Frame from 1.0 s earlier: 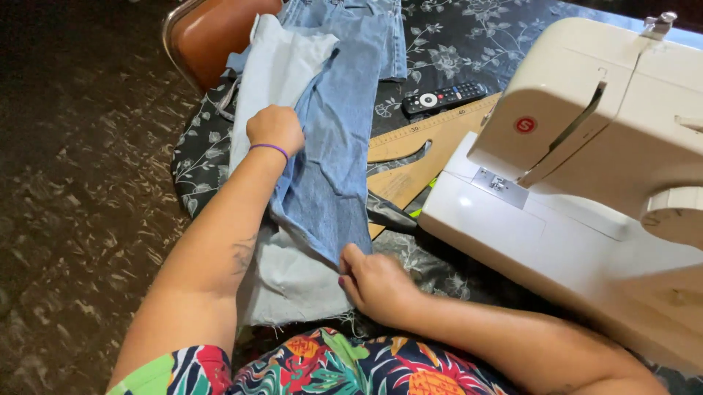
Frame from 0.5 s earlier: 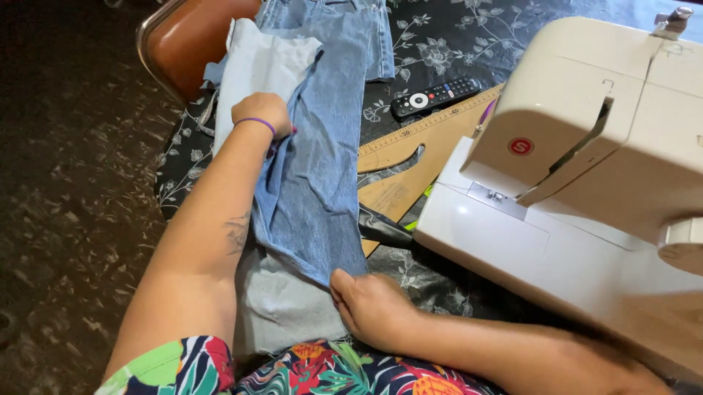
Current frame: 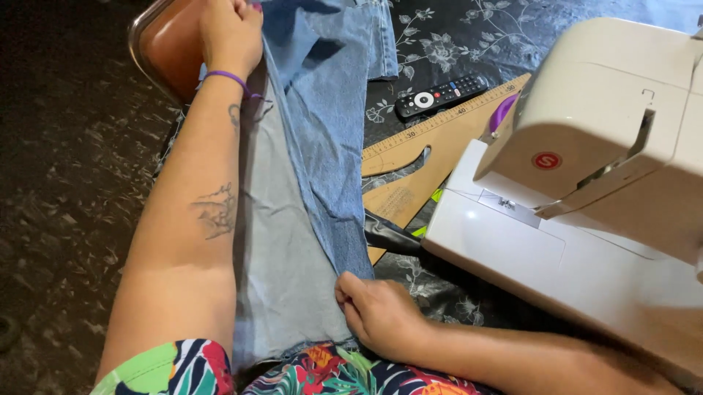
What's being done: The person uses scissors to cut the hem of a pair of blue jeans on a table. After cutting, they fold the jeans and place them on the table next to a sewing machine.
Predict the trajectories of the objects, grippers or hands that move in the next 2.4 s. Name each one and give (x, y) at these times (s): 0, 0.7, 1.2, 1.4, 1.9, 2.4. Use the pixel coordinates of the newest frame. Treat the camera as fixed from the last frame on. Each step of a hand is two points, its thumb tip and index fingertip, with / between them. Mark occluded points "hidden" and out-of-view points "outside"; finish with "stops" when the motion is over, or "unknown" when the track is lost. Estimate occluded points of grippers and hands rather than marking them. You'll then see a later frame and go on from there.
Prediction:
blue denim jeans: (308, 176) (303, 190) (288, 190) (284, 192) (277, 203) (291, 195)
left hand: (260, 14)/(246, 29) (319, 135)/(310, 128) (299, 356)/(292, 282) (277, 343)/(286, 301) (268, 333)/(287, 302) (225, 298)/(248, 268)
right hand: (350, 304)/(344, 299) (356, 308)/(349, 307) (357, 305)/(350, 299) (351, 286)/(351, 270) (340, 207)/(355, 166) (349, 138)/(367, 120)

